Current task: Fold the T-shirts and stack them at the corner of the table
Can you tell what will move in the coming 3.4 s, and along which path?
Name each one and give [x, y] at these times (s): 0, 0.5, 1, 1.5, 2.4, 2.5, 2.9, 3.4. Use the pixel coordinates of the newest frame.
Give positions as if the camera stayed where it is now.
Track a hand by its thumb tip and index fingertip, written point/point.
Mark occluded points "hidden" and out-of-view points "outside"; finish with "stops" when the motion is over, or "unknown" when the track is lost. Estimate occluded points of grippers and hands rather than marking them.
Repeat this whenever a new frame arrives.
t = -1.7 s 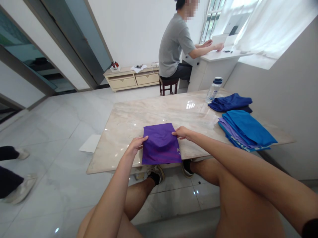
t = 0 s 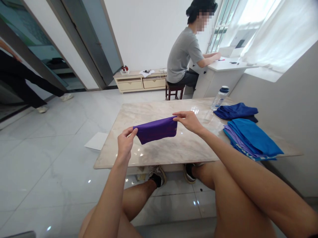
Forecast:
purple T-shirt: [157, 130] [153, 135] [151, 135] [154, 146] [155, 152] [158, 151] [247, 139] [305, 135]
left hand: [138, 128]/[136, 128] [132, 129]/[133, 132] [130, 131]/[129, 132] [133, 137]/[130, 136] [140, 154]/[137, 158] [139, 152]/[138, 156] [144, 153]/[139, 160] unknown
right hand: [173, 119]/[172, 115] [168, 124]/[170, 119] [167, 126]/[166, 126] [167, 130]/[168, 131] [163, 146]/[165, 146] [164, 143]/[166, 142] [251, 127]/[254, 124] outside

